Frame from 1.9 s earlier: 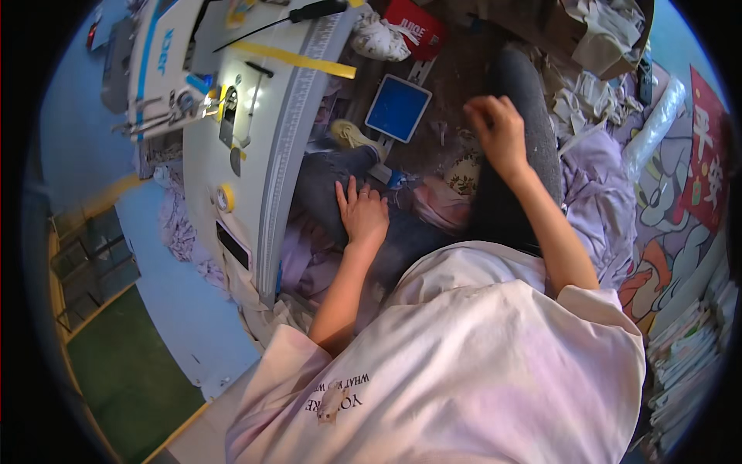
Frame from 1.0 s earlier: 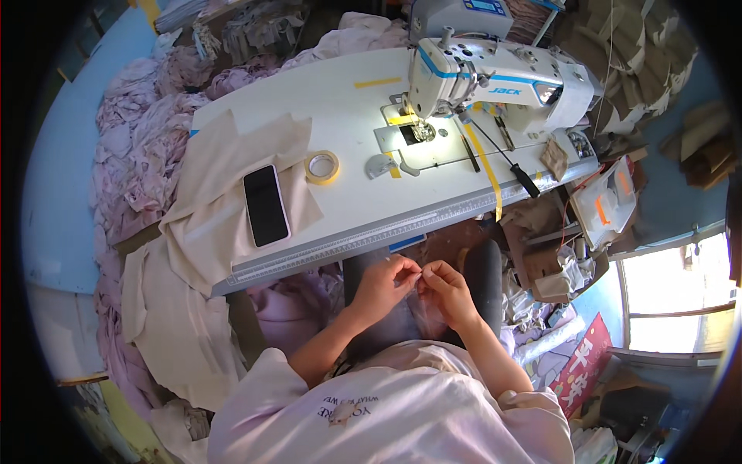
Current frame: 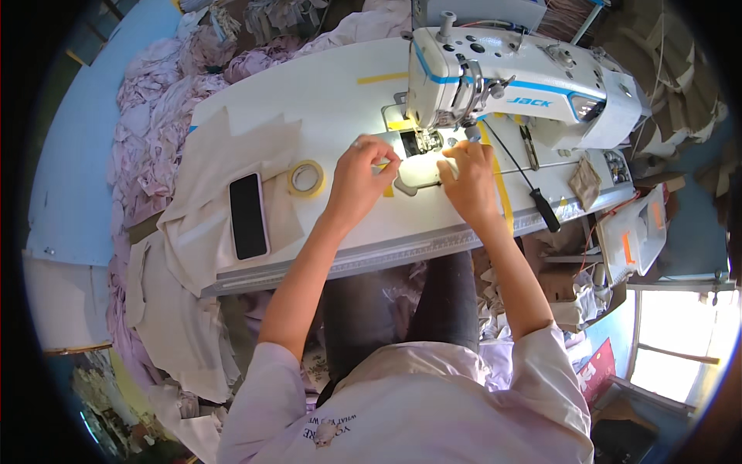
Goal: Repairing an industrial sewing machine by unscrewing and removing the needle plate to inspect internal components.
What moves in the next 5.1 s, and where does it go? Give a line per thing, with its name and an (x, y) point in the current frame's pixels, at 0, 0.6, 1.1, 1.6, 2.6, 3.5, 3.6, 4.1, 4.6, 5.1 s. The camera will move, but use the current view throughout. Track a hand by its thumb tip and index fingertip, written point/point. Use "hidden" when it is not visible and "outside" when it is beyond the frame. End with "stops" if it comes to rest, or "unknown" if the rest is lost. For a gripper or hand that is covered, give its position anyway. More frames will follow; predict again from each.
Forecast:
tiny metal screw: (398, 160) (414, 152) hidden hidden hidden hidden hidden hidden hidden hidden
left hand: (396, 162)/(391, 159) (408, 154)/(404, 148) (410, 156)/(405, 154) (409, 160)/(410, 156) (421, 153)/(413, 147) (418, 151)/(412, 149) (420, 152)/(413, 149) (415, 149)/(409, 147) (411, 152)/(405, 147) (409, 152)/(405, 147)
right hand: (446, 163)/(450, 156) (436, 161)/(441, 150) (435, 162)/(445, 150) (431, 166)/(440, 159) (437, 161)/(438, 149) (440, 156)/(440, 148) (438, 158)/(441, 151) stops

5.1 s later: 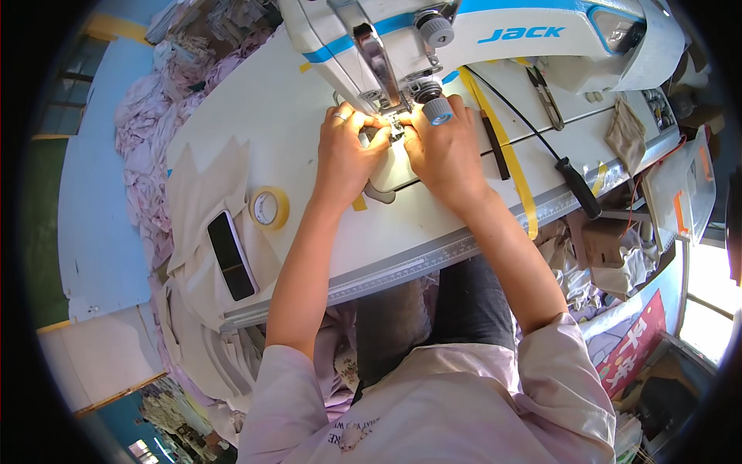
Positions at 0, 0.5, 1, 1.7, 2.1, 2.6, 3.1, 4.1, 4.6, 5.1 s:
left hand: (383, 135)/(376, 130) (384, 133)/(376, 129) (387, 136)/(380, 131) (387, 134)/(379, 131) (388, 135)/(380, 131) (387, 133)/(379, 131) (379, 132)/(375, 130) (374, 146)/(391, 128) (375, 141)/(388, 129) (391, 136)/(381, 132)
right hand: (415, 139)/(421, 139) (414, 135)/(422, 139) (415, 139)/(421, 138) (417, 138)/(425, 142) (420, 137)/(424, 139) (418, 138)/(426, 144) (420, 138)/(422, 136) (424, 139)/(419, 126) stops

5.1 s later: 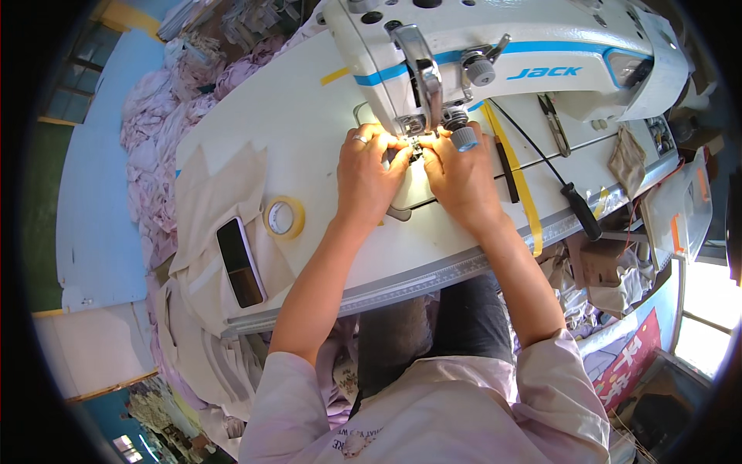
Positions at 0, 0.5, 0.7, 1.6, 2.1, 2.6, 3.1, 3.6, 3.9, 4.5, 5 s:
long black-handled screwdriver: (563, 184) (563, 184) (563, 184) (561, 172) (587, 213) hidden (313, 77) (294, 138) (334, 161) (358, 181) (375, 177)
tiny metal screw: hidden hidden hidden hidden (369, 123) (384, 133) (404, 147) (411, 131) stops
left hand: (406, 155)/(396, 151) (404, 151)/(395, 150) (402, 152)/(396, 150) (405, 148)/(397, 147) (369, 128)/(369, 125) (370, 126)/(372, 122) (402, 154)/(419, 144) (410, 137)/(403, 129) stops
right hand: (433, 158)/(433, 144) (435, 158)/(434, 148) (435, 158)/(435, 149) (559, 165)/(562, 150) (595, 231)/(589, 209) unknown

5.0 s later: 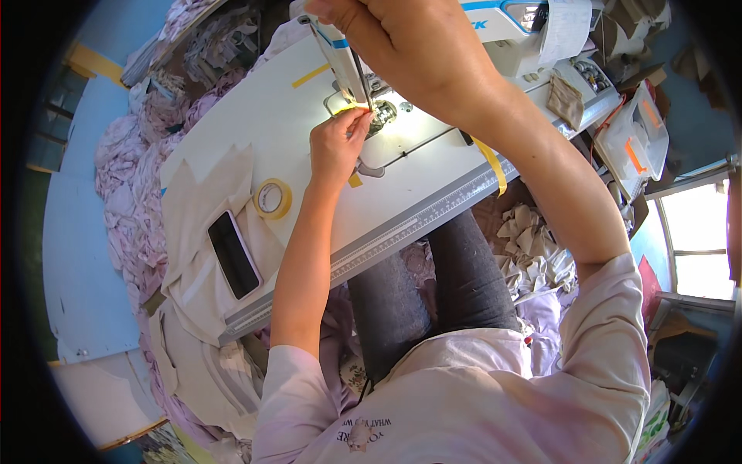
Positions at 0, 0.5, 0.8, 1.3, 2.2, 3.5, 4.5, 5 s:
long black-handled screwdriver: (358, 67) (351, 57) (346, 56) (338, 56) (325, 48) (340, 47) (349, 52) (337, 33)
left hand: (372, 115)/(365, 112) (373, 115)/(364, 114) (375, 114)/(363, 115) (375, 115)/(363, 117) (330, 111)/(344, 106) (366, 113)/(358, 107) (379, 124)/(358, 105) (386, 120)/(362, 105)
right hand: (324, 6)/(353, 10) (313, 10)/(357, 14) (307, 16)/(347, 15) (307, 24)/(333, 26) (308, 34)/(326, 38) (319, 35)/(344, 43) (332, 36)/(360, 32) (344, 55)/(344, 45)

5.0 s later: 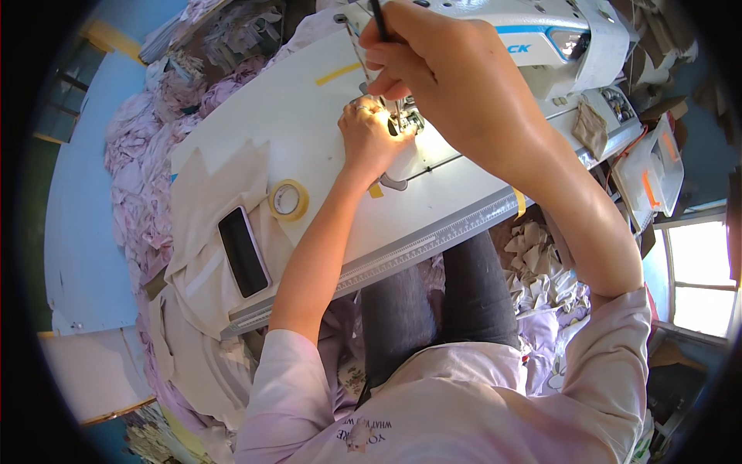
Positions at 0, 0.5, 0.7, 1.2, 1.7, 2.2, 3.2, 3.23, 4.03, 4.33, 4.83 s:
long black-handled screwdriver: (385, 41) (442, 17) (464, 15) (458, 14) (454, 23) (452, 15) (487, 38) (488, 41) stops
left hand: (413, 129)/(390, 110) (417, 138)/(397, 115) (423, 139)/(402, 115) stops
right hand: (390, 65)/(391, 55) (405, 75)/(406, 67) (406, 73)/(409, 66) (398, 79)/(404, 70) (400, 80)/(403, 69) (402, 74)/(403, 67) (419, 79)/(416, 82) stops

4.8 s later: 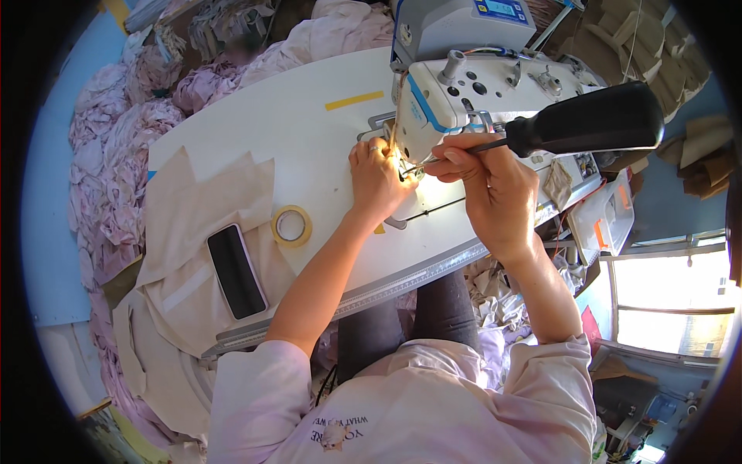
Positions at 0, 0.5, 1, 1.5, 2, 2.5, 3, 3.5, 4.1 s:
long black-handled screwdriver: (519, 138) (516, 135) (502, 117) (495, 126) (464, 99) (460, 93) (481, 98) (477, 107) (520, 101)
left hand: (410, 180)/(396, 152) (409, 178)/(395, 155) (407, 175)/(396, 155) (401, 175)/(392, 152) (382, 158)/(381, 153) (417, 153)/(419, 142) (427, 155)/(423, 141) (421, 166)/(414, 156) (409, 168)/(401, 165)
right hand: (457, 152)/(453, 150) (454, 152)/(455, 142) (433, 149)/(450, 143) (430, 152)/(446, 144) (419, 140)/(455, 148) (433, 144)/(447, 134) (448, 130)/(460, 124) (445, 137)/(461, 137) (423, 165)/(439, 106)

